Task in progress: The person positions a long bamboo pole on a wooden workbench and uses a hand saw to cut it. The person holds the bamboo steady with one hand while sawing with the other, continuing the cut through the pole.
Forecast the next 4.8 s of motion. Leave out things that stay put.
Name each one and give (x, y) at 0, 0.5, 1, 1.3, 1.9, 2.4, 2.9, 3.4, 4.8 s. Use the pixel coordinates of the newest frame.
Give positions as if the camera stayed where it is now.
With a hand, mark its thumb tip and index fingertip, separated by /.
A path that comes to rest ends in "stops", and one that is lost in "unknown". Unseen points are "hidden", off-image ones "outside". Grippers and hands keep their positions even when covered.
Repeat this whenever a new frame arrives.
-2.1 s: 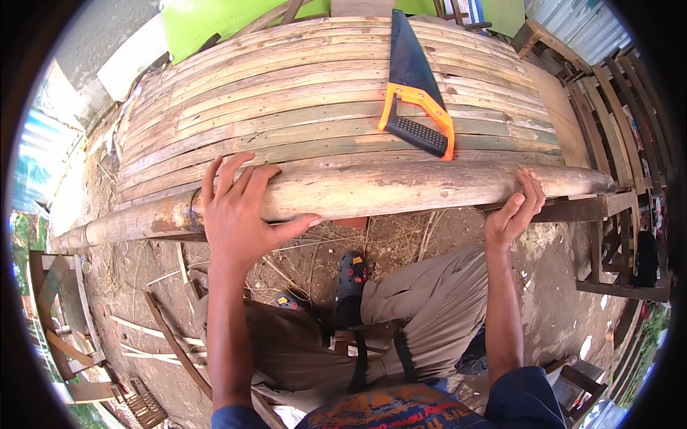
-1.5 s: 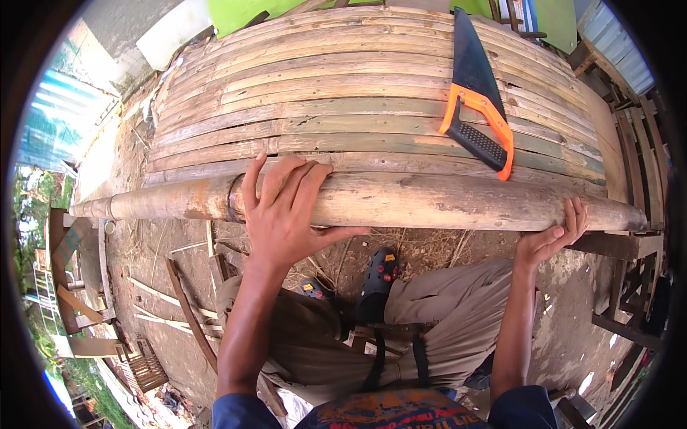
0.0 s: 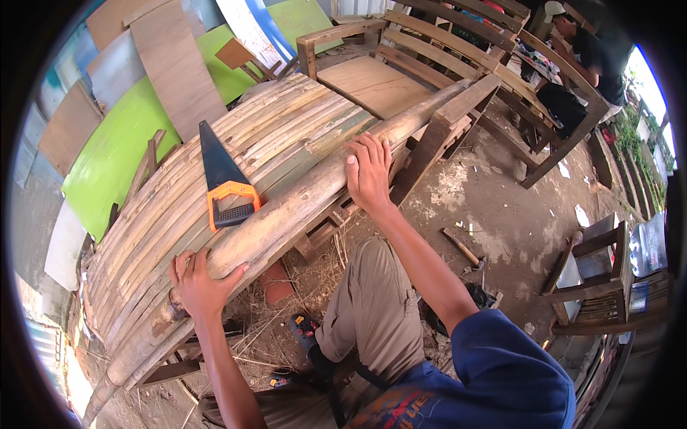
long bamboo pole: (263, 231) (238, 244) (229, 256) (220, 267) stops
thick dark wooden plank: hidden hidden hidden hidden outside outside outside outside (397, 107)
left hand: (238, 270)/(205, 253) (247, 261)/(212, 240) (221, 290)/(199, 264) (200, 322)/(194, 312) outside outside outside outside (395, 127)/(362, 105)
right hand: (351, 158)/(350, 145) (354, 150)/(352, 135) (345, 161)/(351, 140) (314, 236)/(315, 226) (226, 402)/(232, 397) outside/(265, 428) outside/(267, 425) (282, 398)/(280, 395) (355, 275)/(356, 276)

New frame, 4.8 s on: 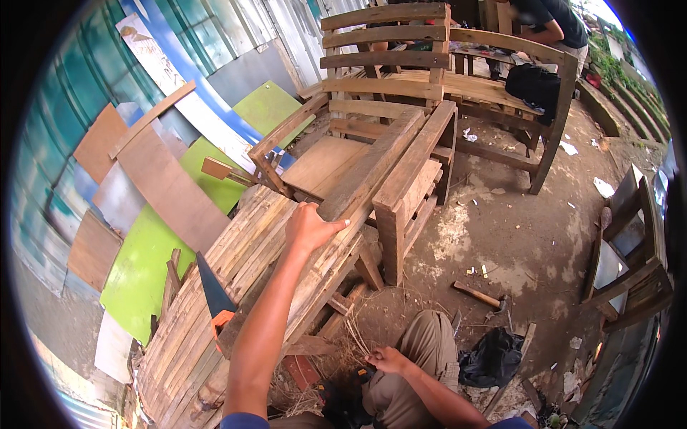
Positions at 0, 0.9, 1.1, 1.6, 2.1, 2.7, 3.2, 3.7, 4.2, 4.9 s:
thick dark wooden plank: (343, 202) (338, 198) (335, 199) (335, 208) (337, 221) (326, 248) (335, 248) (337, 246) (332, 244) (328, 247)
left hand: (346, 225)/(314, 210) (344, 220)/(311, 202) (343, 221)/(310, 202) (344, 227)/(313, 203) (350, 236)/(331, 214) (247, 337)/(225, 319) (274, 360)/(229, 335) (274, 360)/(236, 337) (268, 355)/(236, 338) (230, 321)/(226, 332)
right hand: (364, 358)/(370, 355) (368, 357)/(375, 355) (368, 358)/(374, 355) (370, 333)/(376, 331) (314, 187)/(324, 180) (316, 193)/(343, 196) (322, 187)/(348, 182) (323, 185)/(353, 183) (321, 184)/(346, 180) (322, 187)/(340, 185)

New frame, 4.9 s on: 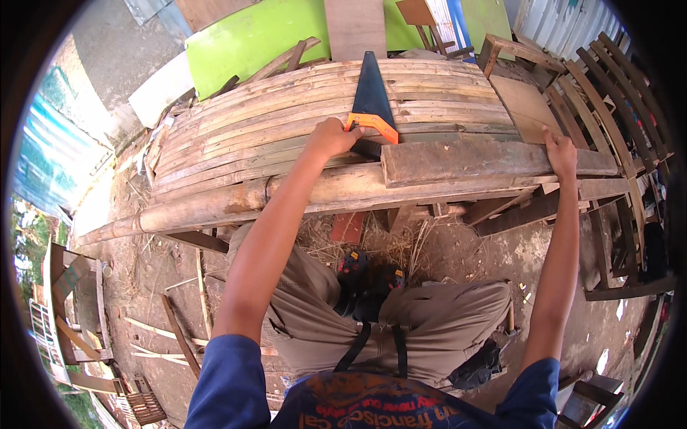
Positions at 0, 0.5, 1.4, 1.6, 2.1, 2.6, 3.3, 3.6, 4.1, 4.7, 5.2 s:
hand saw with orange handle: (371, 105) (361, 102) (329, 107) (401, 158) (390, 197) (389, 195) (385, 204) (386, 201) (388, 207) (384, 193) (306, 249)
thick dark wooden plank: (488, 161) (486, 157) (492, 159) (491, 168) (498, 154) (514, 150) (508, 155) (502, 148) stops
left hand: (366, 131)/(340, 137) (343, 121)/(327, 125) (275, 215)/(262, 178) (372, 263)/(339, 220) (428, 273)/(381, 229) (429, 289)/(382, 229) (420, 288)/(380, 233) (415, 279)/(377, 224) (421, 296)/(385, 239) (415, 268)/(374, 215) (329, 340)/(286, 291)
right hand: (543, 127)/(548, 139) (539, 127)/(542, 135) (532, 128)/(533, 143) (542, 132)/(543, 145) (543, 130)/(548, 137) (549, 126)/(555, 133) (548, 127)/(554, 132) (546, 126)/(551, 130) (544, 127)/(548, 130) (543, 125)/(548, 127) (547, 135)/(546, 135)

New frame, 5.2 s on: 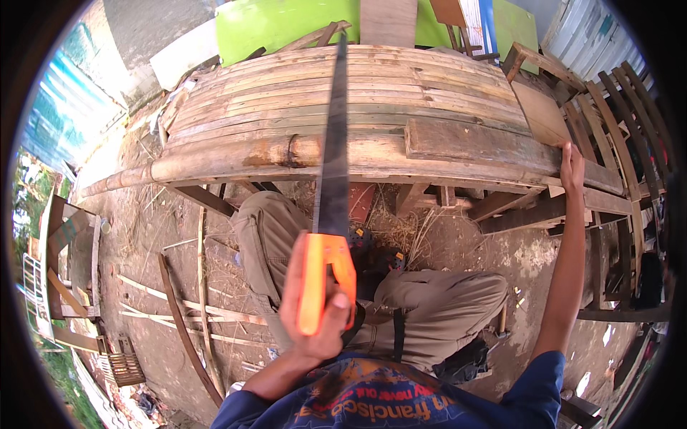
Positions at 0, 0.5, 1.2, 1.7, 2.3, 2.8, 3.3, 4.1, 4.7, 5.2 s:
long bamboo pole: (349, 150) (349, 150) (349, 150) (349, 150) (349, 150) (349, 150) (349, 150) (349, 150) (375, 154) (375, 154)
hand saw with orange handle: (334, 188) (128, 272) (210, 295) (174, 285) (160, 273) (117, 274) (229, 120) (471, 199) (521, 213) (503, 198)
thick dark wooden plank: (515, 150) (520, 151) (515, 126) (394, 162) (386, 232) (406, 242) (417, 248) stops
left hand: (338, 291)/(301, 238) (138, 291)/(140, 293) (210, 315)/(213, 312) (180, 318)/(185, 314) (158, 315)/(171, 321) (127, 333)/(142, 336) (195, 269)/(222, 262) (462, 322)/(476, 263) (452, 175)/(447, 137) (453, 177)/(452, 138)
right hand: (560, 141)/(559, 143) (537, 175)/(550, 142) (531, 155)/(544, 118) (395, 212)/(417, 135) (371, 251)/(391, 218) (396, 254)/(410, 228) (389, 240)/(392, 239) (429, 295)/(444, 280) (481, 283)/(478, 280) (473, 279)/(471, 280)

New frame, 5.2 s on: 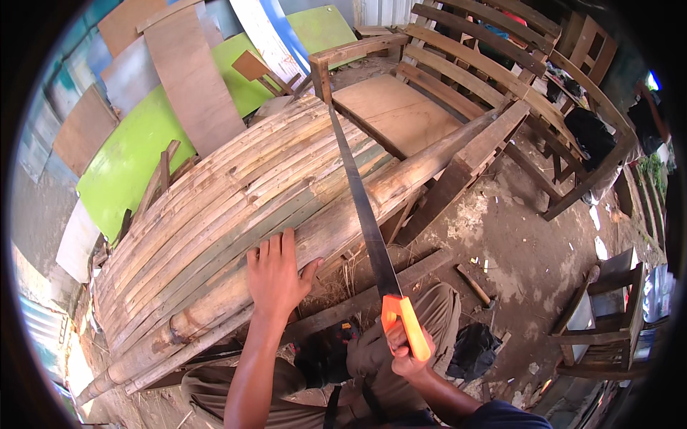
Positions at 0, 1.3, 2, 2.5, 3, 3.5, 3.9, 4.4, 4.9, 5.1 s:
long bamboo pole: (245, 287) (240, 283) (246, 271) (241, 291) (239, 291) (234, 287) stops
hand saw with orange handle: (376, 247) (307, 292) (304, 303) (278, 311) (278, 320) (274, 323) (275, 314) (279, 327) (290, 327) (283, 311)
left hand: (317, 263)/(289, 230) (263, 300)/(228, 272) (257, 300)/(221, 277) (259, 302)/(230, 272) (253, 305)/(238, 273) (251, 302)/(235, 272) (253, 301)/(240, 270) (251, 303)/(237, 273) (255, 302)/(235, 271) (255, 299)/(226, 269)
right hand: (394, 348)/(398, 340) (356, 379)/(360, 376) (347, 387)/(350, 381) (314, 398)/(322, 396) (307, 399)/(314, 396) (304, 393)/(319, 400) (310, 387)/(326, 397) (312, 400)/(327, 409) (324, 400)/(334, 404) (321, 388)/(331, 395)

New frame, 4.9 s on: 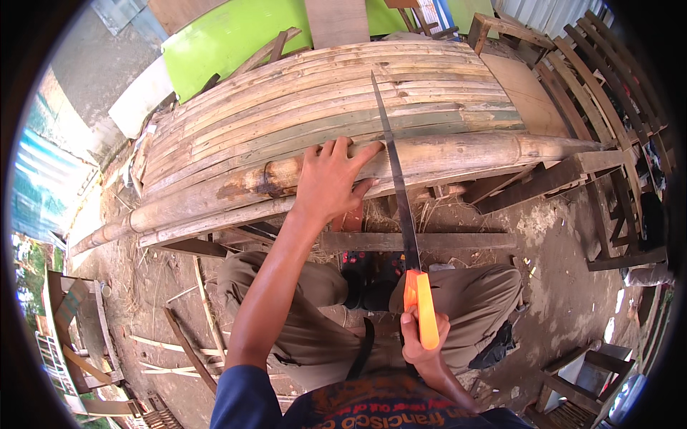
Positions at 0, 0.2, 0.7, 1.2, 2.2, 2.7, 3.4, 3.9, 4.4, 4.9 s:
hand saw with orange handle: (406, 220) (405, 201) (406, 218) (407, 244) (403, 212) (396, 208) (398, 184) (401, 202) (397, 193) (400, 186)
left hand: (372, 183)/(372, 142) (371, 181)/(359, 138) (378, 182)/(358, 141) (377, 182)/(356, 140) (376, 183)/(358, 142) (374, 182)/(352, 152) stops
right hand: (402, 311)/(409, 319) (402, 297)/(407, 309) (403, 309)/(409, 319) (400, 327)/(404, 334) (400, 298)/(404, 312) (394, 293)/(401, 309) (392, 279)/(399, 296) (400, 295)/(405, 308) (397, 286)/(402, 301) (403, 283)/(407, 295)

